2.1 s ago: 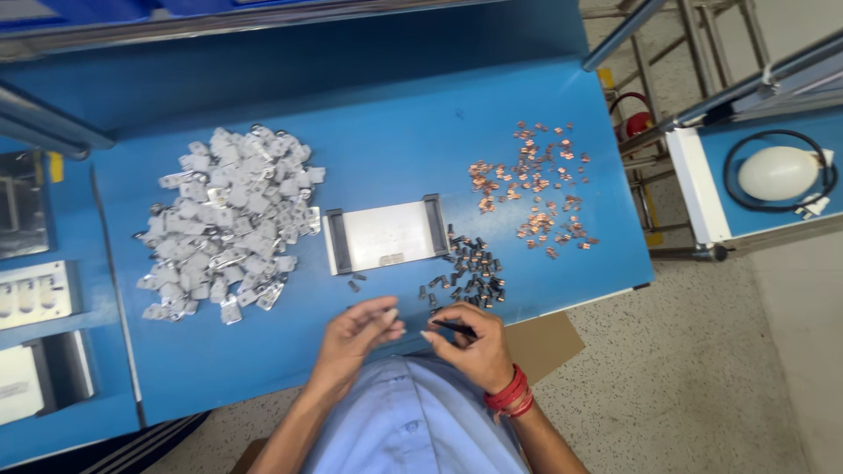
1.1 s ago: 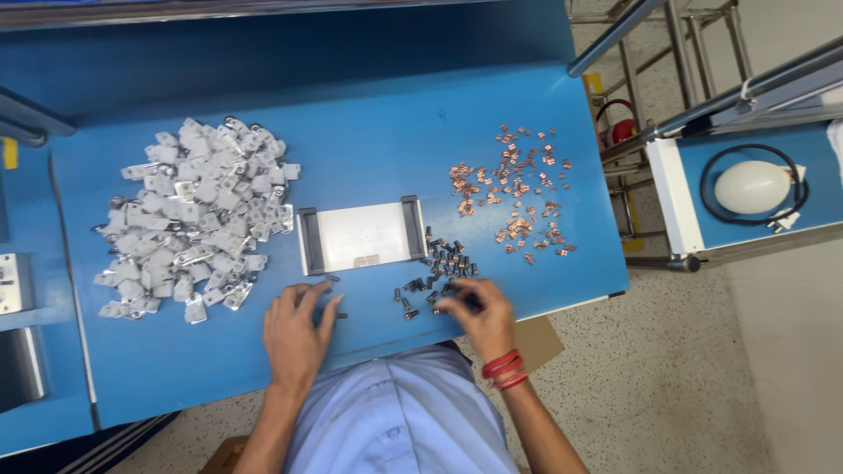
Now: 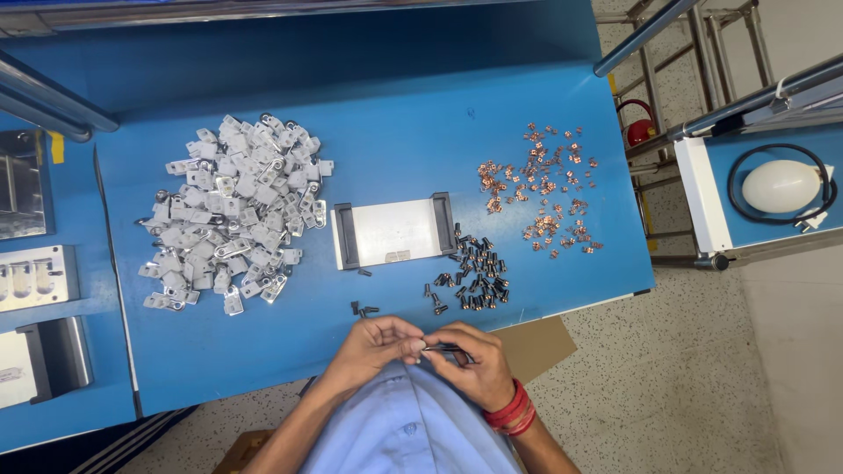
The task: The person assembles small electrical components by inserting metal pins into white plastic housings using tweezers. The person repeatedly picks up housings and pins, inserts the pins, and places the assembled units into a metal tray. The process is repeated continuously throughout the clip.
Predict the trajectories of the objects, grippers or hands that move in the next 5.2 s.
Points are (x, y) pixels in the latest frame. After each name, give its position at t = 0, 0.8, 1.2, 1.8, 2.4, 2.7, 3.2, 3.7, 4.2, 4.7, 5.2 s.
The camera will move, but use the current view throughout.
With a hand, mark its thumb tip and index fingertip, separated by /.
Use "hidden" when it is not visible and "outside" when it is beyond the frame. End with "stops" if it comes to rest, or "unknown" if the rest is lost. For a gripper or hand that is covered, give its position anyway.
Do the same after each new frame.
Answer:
black tweezers: (448, 349) (574, 263) (561, 276) (429, 332) (426, 336) (448, 311) (564, 268) (548, 285) (557, 281) (543, 289) (451, 326)
left hand: (414, 343)/(421, 335) (358, 288)/(358, 273) (357, 285)/(354, 271) (400, 313)/(405, 321) (403, 317)/(409, 323) (392, 317)/(386, 305) (374, 326)/(369, 311) (364, 315)/(358, 294) (366, 313)/(363, 299) (394, 312)/(397, 304) (411, 331)/(418, 316)
right hand: (428, 355)/(428, 338) (540, 260)/(564, 265) (540, 268)/(551, 265) (419, 332)/(413, 309) (420, 333)/(417, 310) (430, 327)/(442, 291) (543, 265)/(559, 264) (528, 283)/(545, 269) (536, 281)/(550, 273) (526, 293)/(533, 284) (425, 340)/(428, 333)

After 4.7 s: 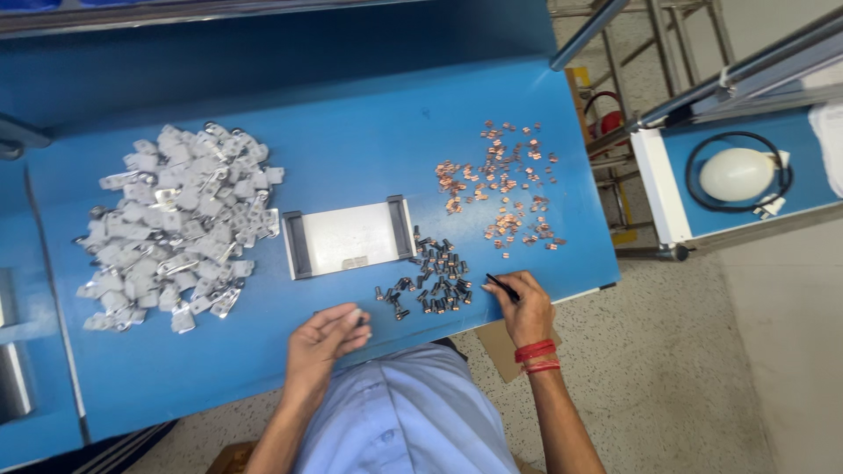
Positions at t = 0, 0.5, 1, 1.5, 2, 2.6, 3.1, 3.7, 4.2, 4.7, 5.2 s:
black tweezers: (503, 287) (408, 330) (386, 363) (488, 282) (426, 330) (389, 349) (396, 311) (500, 274) (302, 355) (203, 375) (239, 356)
left hand: (352, 319)/(356, 310) (368, 337)/(376, 322) (352, 386)/(360, 340) (333, 329)/(329, 314) (356, 324)/(363, 320) (344, 329)/(351, 330) (338, 339)/(324, 312) (335, 329)/(338, 316) (281, 344)/(293, 331) (195, 360)/(217, 354) outside
right hand: (487, 292)/(494, 282) (382, 346)/(385, 339) (364, 388)/(363, 374) (461, 269)/(486, 259) (392, 328)/(403, 322) (359, 342)/(363, 337) (366, 340)/(379, 299) (480, 267)/(487, 263) (290, 354)/(275, 337) (189, 377)/(170, 360) (217, 363)/(226, 347)

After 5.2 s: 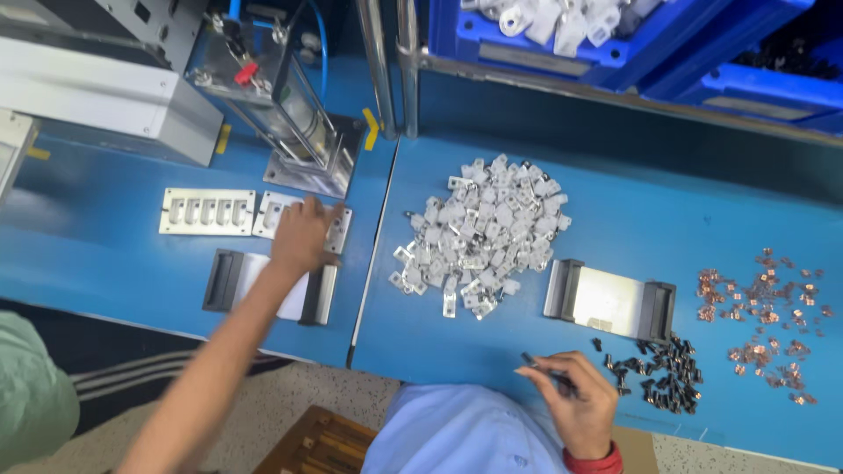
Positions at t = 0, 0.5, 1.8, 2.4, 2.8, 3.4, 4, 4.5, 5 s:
black tweezers: (551, 375) (693, 436) (598, 397) (668, 402) (721, 424) (632, 361) (646, 395) (652, 403) (640, 415)
five-slot metal tray: (303, 221) (680, 317) (612, 305) stops
white plastic housing: hidden hidden (516, 333) (583, 367) (587, 345) (582, 300) stops
white plastic housing: hidden hidden hidden hidden hidden hidden (593, 377) (611, 394) (578, 383)
left hand: (347, 261)/(348, 204) (621, 354)/(638, 292) (544, 348)/(527, 322) (617, 380)/(621, 360) (625, 367)/(629, 339) (543, 318)/(544, 293) (594, 399)/(605, 363) (620, 409)/(629, 379) (591, 395)/(599, 369)
right hand: (526, 371)/(540, 361) (671, 426)/(687, 421) (568, 400)/(577, 395) (676, 419)/(681, 413) (702, 420)/(712, 412) (612, 356)/(631, 352) (612, 398)/(615, 385) (621, 402)/(629, 389) (655, 435)/(658, 424)

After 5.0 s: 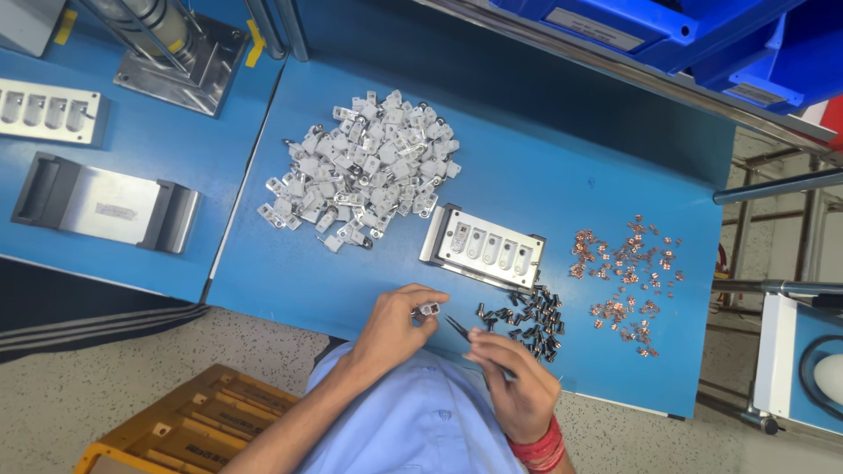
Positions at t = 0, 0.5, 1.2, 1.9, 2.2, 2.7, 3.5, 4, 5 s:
black tweezers: (464, 332) (482, 328) (506, 290) (462, 306) (463, 322) (445, 327) (505, 249) (478, 322) (440, 319)
white plastic housing: (427, 309) (449, 312) (467, 243) stops
white plastic housing: hidden hidden hidden (408, 296) (407, 304) (414, 319) (479, 245) stops
white plastic housing: hidden hidden hidden (313, 248) (313, 248) (313, 248) (312, 243) (393, 300) (415, 307)
left hand: (432, 318)/(445, 295) (452, 347)/(467, 288) (338, 247)/(352, 220) (425, 308)/(434, 282) (421, 308)/(431, 289) (424, 324)/(433, 296) (322, 246)/(313, 236) (404, 301)/(399, 292) (423, 318)/(434, 295)
right hand: (474, 350)/(476, 339) (464, 327)/(468, 306) (478, 281)/(490, 273) (436, 303)/(435, 299) (447, 315)/(447, 307) (451, 338)/(449, 328) (476, 257)/(501, 237) (450, 320)/(457, 311) (451, 332)/(449, 326)

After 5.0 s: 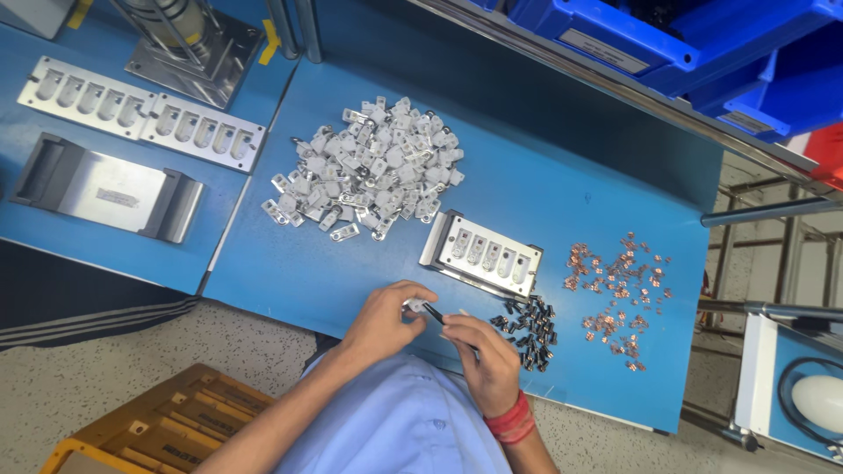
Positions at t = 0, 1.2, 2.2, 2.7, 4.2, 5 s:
black tweezers: (441, 319) (488, 331) (470, 320) (455, 319) (524, 303) (536, 357)
five-slot metal tray: (490, 254) (490, 254) (490, 254) (490, 254) (68, 216) (63, 161)
five-slot metal tray: (203, 132) (203, 132) (203, 132) (203, 132) (203, 132) (264, 122)
white plastic housing: (461, 244) (461, 244) (461, 244) (461, 244) (36, 205) hidden
white plastic housing: (476, 250) (476, 250) (476, 250) (476, 250) (62, 209) hidden
white plastic housing: (491, 255) (491, 255) (491, 255) (491, 255) (77, 214) hidden
white plastic housing: (415, 307) (500, 257) (500, 257) (500, 257) (108, 216) hidden
white plastic housing: hidden (386, 258) (424, 305) (424, 307) (130, 219) hidden
left hand: (422, 318)/(434, 295) (394, 264)/(384, 251) (434, 309)/(442, 291) (427, 321)/(443, 302) (51, 215)/(75, 216) (275, 173)/(257, 92)
right hand: (451, 332)/(450, 326) (469, 323)/(482, 317) (455, 315)/(453, 308) (460, 330)/(461, 326) (509, 296)/(529, 271) (519, 345)/(537, 326)

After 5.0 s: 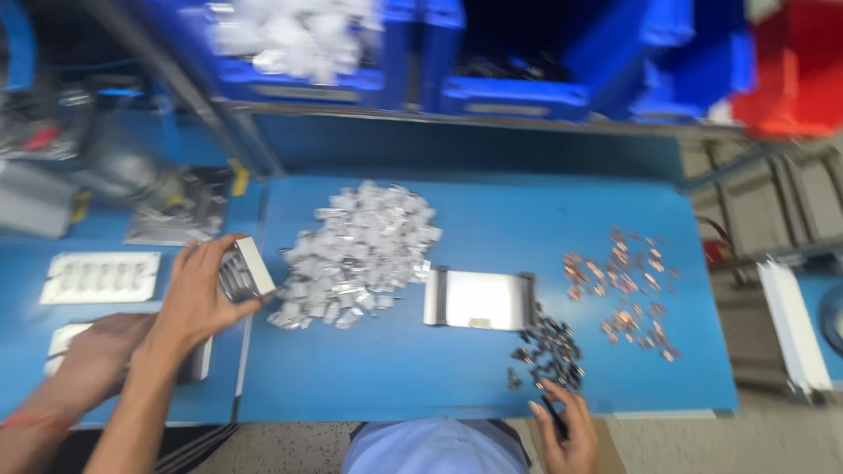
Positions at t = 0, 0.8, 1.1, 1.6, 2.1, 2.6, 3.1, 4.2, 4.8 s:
black tweezers: (555, 416) (551, 414) (524, 403) (500, 393) (500, 395) (500, 396) (510, 397) (484, 386) (487, 383)
five-slot metal tray: (245, 270) (487, 306) stops
left hand: (266, 301)/(238, 236) (489, 317)/(497, 262) (324, 283)/(303, 247) (351, 301)/(313, 271) (368, 304)/(355, 283) (446, 388)/(448, 366) (443, 359)/(439, 363) (457, 394)/(472, 370) (460, 372)/(479, 355)
right hand: (535, 407)/(547, 383) (535, 412)/(538, 395) (502, 402)/(523, 383) (485, 393)/(500, 385) (485, 401)/(497, 390) (487, 405)/(499, 392) (482, 399)/(478, 383) (494, 403)/(493, 392) (492, 404)/(491, 388)

